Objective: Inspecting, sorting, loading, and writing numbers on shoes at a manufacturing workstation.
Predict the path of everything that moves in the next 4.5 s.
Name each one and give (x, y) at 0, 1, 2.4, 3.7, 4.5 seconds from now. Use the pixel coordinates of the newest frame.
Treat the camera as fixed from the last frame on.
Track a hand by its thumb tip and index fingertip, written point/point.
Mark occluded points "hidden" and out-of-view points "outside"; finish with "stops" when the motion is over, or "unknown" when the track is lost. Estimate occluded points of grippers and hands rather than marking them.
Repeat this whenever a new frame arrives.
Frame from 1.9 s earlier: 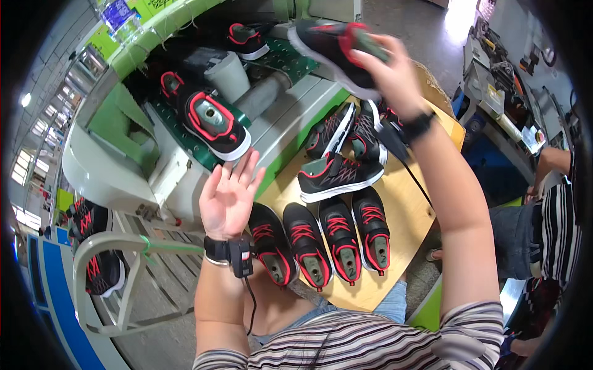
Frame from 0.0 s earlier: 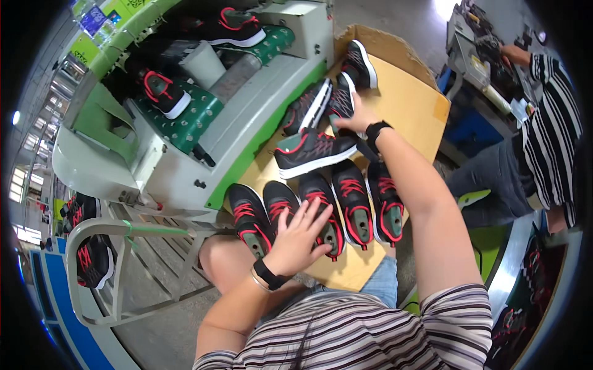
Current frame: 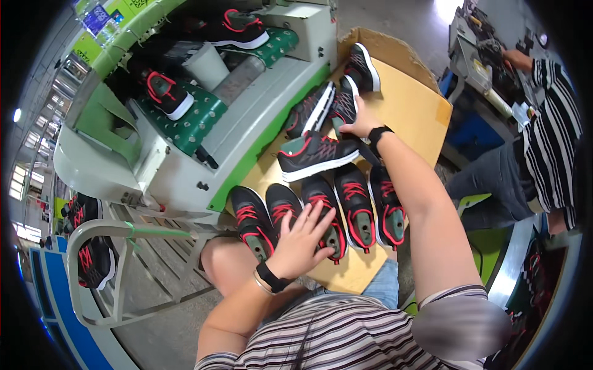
black sneaker with red trim: (345, 105) (236, 141) (175, 97) (141, 98) (141, 98)
black sneaker with red trim: (355, 206) (355, 206) (355, 206) (364, 214) (382, 146)
black sneaker with red trim: hidden (401, 110) (395, 100) (226, 176) (191, 123)
left hand: (332, 252)/(332, 211) (239, 160)/(216, 133) (179, 85)/(152, 85) (204, 206)/(261, 179) (202, 149)/(208, 132)
right hand: (340, 127)/(357, 95) (411, 215)/(428, 186) (409, 114)/(415, 98) (381, 239)/(388, 210) (416, 170)/(423, 144)

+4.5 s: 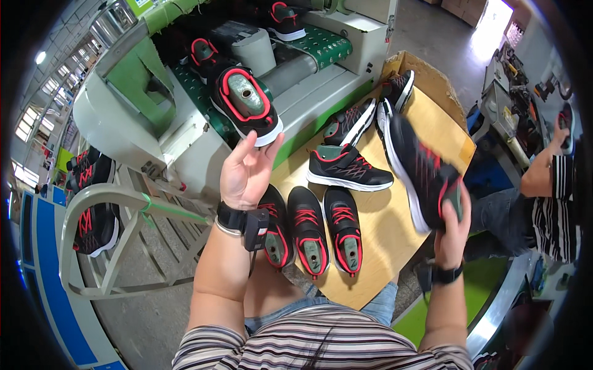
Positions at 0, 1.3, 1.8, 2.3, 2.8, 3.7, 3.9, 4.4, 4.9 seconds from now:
black sneaker with red trim: (424, 174) (323, 31) (323, 31) (323, 31) (323, 31) (323, 31) (323, 31) hidden hidden
black sneaker with red trim: (244, 102) (219, 70) stops
black sneaker with red trim: (349, 169) (349, 169) (352, 178) (362, 193) (429, 211) (419, 216) (418, 215) (418, 213) (415, 220)
black sneaker with red trim: hidden (429, 196) (406, 200) (381, 225) (385, 229) stops
black sneaker with red trim: hidden hidden hidden (390, 144) (390, 144) (392, 149) (383, 148) (344, 148) (288, 230)
left hand: (248, 131)/(258, 116) (281, 177)/(286, 159) (334, 176)/(329, 151) (348, 195)/(348, 174) (410, 289)/(424, 260) (387, 166)/(374, 133) (381, 167)/(368, 133) (334, 192)/(312, 144) (298, 255)/(266, 226)
right hand: (445, 203)/(456, 180) (421, 224)/(453, 198) (391, 230)/(418, 213) (368, 270)/(394, 239) (420, 243)/(448, 215) (414, 240)/(435, 218) (413, 238)/(434, 216) (415, 235)/(436, 214) (411, 240)/(432, 219)

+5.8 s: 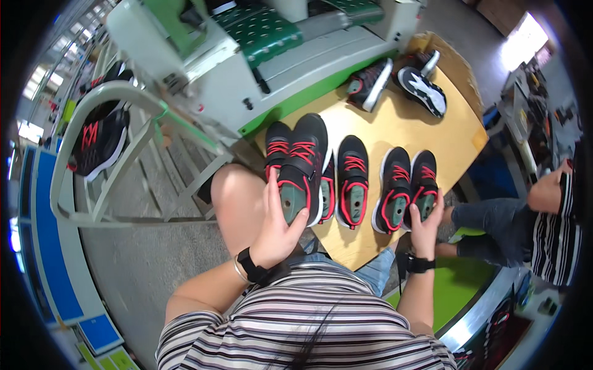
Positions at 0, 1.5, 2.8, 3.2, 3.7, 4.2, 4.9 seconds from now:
silver marker pen: hidden (402, 125) (377, 234) (352, 235) (349, 240) (349, 241) (358, 256)
left hand: (304, 211)/(272, 170) (314, 210)/(288, 169) (293, 239)/(290, 227) (300, 238)/(298, 228) (300, 239)/(299, 228) (300, 238)/(298, 230) (307, 263)/(299, 245)
right hand: (416, 207)/(440, 190) (373, 150)/(374, 137) (351, 232)/(354, 220) (324, 224)/(328, 217) (321, 225)/(325, 220) (320, 227)/(324, 224) (335, 256)/(336, 248)

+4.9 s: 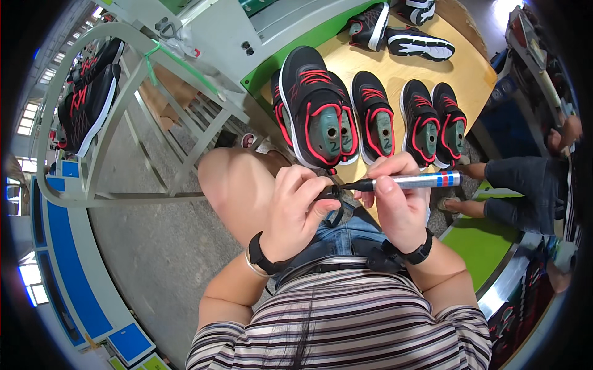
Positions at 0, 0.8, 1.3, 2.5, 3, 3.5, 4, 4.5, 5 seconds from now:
black sneaker with red trim: (449, 123) (449, 123) (449, 123) (449, 123) (453, 122) (445, 120) (469, 115) outside outside
silver marker pen: (403, 182) (272, 34) (255, 29) (265, 27) stops
black sneaker with red trim: hidden (468, 62) (468, 62) (477, 56) (419, 62) outside outside stops
left hand: (341, 204)/(327, 184) (271, 68)/(297, 67) (260, 36)/(273, 48) (411, 145)/(401, 130) (373, 79)/(405, 90) outside (249, 2)/(280, 10) (233, 118)/(252, 115) (243, 134)/(257, 131)
right hand: (377, 182)/(376, 172) (431, 148)/(427, 133) (455, 156)/(452, 149) (475, 63)/(484, 71) (449, 136)/(466, 119) (440, 142)/(461, 122) (476, 132)/(488, 121) outside (403, 60)/(411, 43)

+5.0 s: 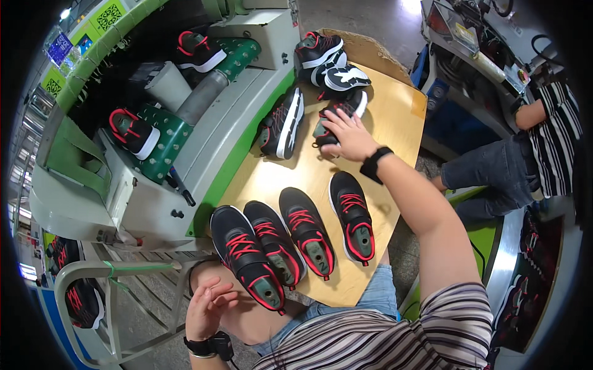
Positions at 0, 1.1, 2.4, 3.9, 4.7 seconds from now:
black sneaker with red trim: (246, 257) (246, 257) (138, 130) (123, 111) (123, 111)
black sneaker with red trim: (340, 117) (385, 201) (385, 200) (201, 48) (201, 48)
black sneaker with red trim: hidden hidden (356, 120) (393, 159) (381, 179)
left hand: (207, 289)/(216, 278) (214, 294)/(220, 282) (158, 127)/(81, 143) (284, 261)/(262, 230) (315, 250)/(292, 213)
right hand: (323, 148)/(327, 120) (388, 223)/(401, 188) (391, 221)/(405, 190) (398, 191)/(402, 181) (376, 196)/(388, 172)

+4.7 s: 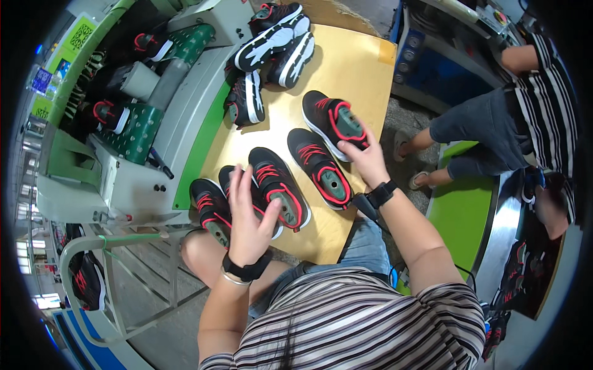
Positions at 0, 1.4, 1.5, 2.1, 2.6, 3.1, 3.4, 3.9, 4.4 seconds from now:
black sneaker with red trim: (320, 168) (143, 48) (142, 53) (142, 53) (142, 53) (142, 53) (142, 53) (142, 53) hidden
black sneaker with red trim: (335, 123) (103, 124) stops
black sneaker with red trim: hidden hidden hidden (331, 108) (316, 138) (315, 169) stops
black sneaker with red trim: hidden hidden hidden hidden (302, 51) (316, 59) (327, 65) (349, 117) (208, 136)
left hand: (277, 202)/(249, 168) (212, 178)/(208, 159) (258, 212)/(243, 178) (262, 214)/(246, 186) (259, 210)/(243, 185) (259, 214)/(245, 188) (260, 214)/(245, 187) (255, 207)/(239, 183) (176, 167)/(223, 129)
right hand: (340, 144)/(353, 120) (176, 42)/(190, 12) (219, 54)/(235, 28) (344, 141)/(357, 106) (321, 159)/(326, 125) (314, 77)/(341, 55) (327, 89)/(349, 63) (348, 140)/(368, 111) (315, 202)/(330, 150)

